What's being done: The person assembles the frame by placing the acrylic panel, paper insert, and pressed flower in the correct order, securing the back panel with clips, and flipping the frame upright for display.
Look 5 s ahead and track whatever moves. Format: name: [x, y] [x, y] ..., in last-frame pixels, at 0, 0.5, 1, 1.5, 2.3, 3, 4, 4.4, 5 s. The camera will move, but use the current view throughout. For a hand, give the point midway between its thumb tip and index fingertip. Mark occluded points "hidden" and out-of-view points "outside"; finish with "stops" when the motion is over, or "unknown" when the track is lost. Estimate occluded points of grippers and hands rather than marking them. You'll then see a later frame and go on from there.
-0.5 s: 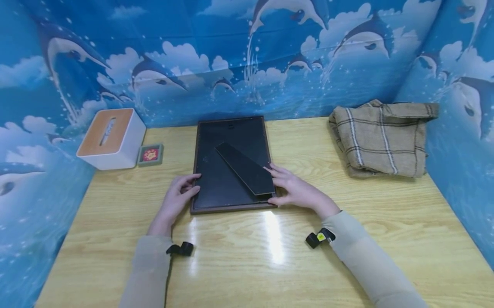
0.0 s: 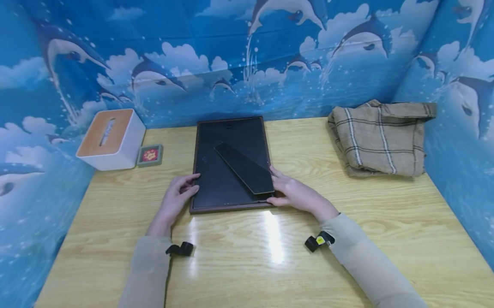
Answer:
left hand: [197, 179] [200, 181] [201, 184] [202, 183] [201, 184] [195, 191] [194, 186] stops
right hand: [267, 196] [264, 193] [263, 192] [262, 193] [268, 190] [274, 175] [269, 185] stops

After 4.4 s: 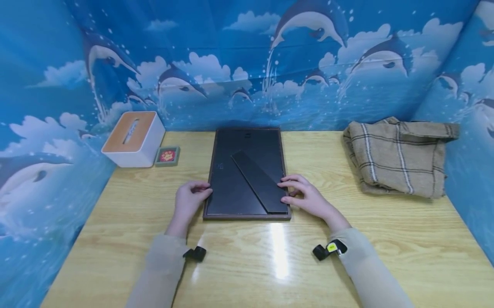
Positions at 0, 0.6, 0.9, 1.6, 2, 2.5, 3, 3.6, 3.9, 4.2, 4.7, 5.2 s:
right hand: [281, 193] [281, 192] [281, 192] [281, 192] [281, 192] [281, 192] [281, 193] [282, 190] [286, 167] [279, 149] stops

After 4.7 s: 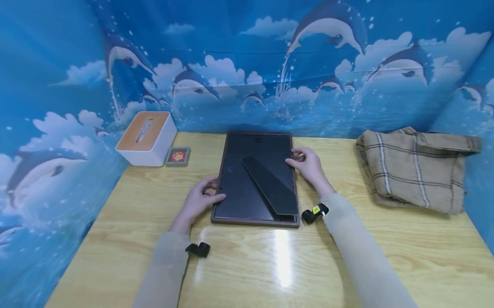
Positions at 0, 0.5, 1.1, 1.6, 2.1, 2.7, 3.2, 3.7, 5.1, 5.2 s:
right hand: [287, 155] [288, 155] [289, 149] [288, 148] [288, 148] [302, 162] [293, 169] [294, 168] [296, 162] [297, 161]

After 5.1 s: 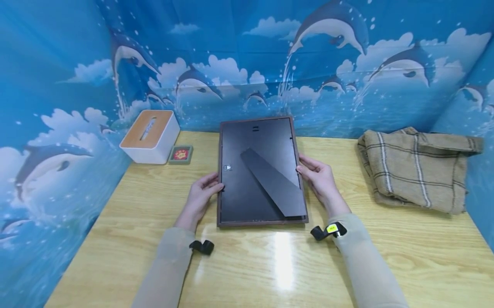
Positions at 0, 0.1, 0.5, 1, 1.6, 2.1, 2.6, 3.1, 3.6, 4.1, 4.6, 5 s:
dark wooden picture frame with pink pressed flower: [259, 171] [260, 170] [265, 162] [269, 151] [271, 139] [271, 137] [273, 140] [271, 138] [273, 140] [273, 133] [265, 134] [264, 135]
left hand: [219, 178] [219, 178] [223, 172] [225, 161] [225, 152] [225, 149] [249, 165] [271, 173] [268, 185] [258, 181] [243, 176] [243, 178]
right hand: [298, 160] [298, 160] [307, 152] [311, 146] [314, 140] [316, 142] [318, 147] [317, 143] [314, 140] [315, 141] [307, 154] [307, 156]

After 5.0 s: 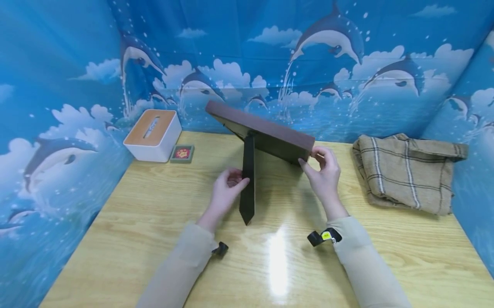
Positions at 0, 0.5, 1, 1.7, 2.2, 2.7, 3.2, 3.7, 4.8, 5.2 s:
dark wooden picture frame with pink pressed flower: [266, 135] [264, 134] [259, 128] [256, 132] [254, 129] [252, 129] [249, 134] [250, 136] [249, 137] [250, 140]
left hand: [245, 176] [247, 177] [239, 166] [236, 181] [233, 177] [227, 171] [223, 164] [220, 163] [228, 151] [228, 151]
right hand: [306, 156] [303, 157] [289, 160] [287, 162] [276, 166] [261, 169] [240, 167] [238, 167] [248, 164] [285, 129]

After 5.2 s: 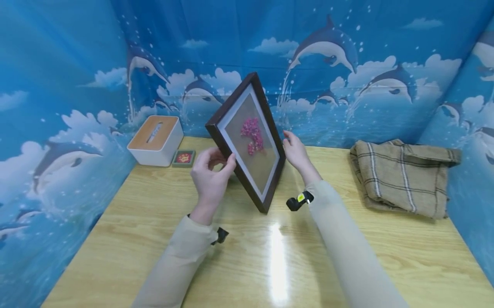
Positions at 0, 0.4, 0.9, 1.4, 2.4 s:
dark wooden picture frame with pink pressed flower: [249, 143] [250, 143] [251, 148] [253, 152] [257, 151]
left hand: [229, 153] [228, 153] [222, 151] [212, 143] [211, 124]
right hand: [284, 134] [282, 134] [287, 139] [296, 152] [298, 176]

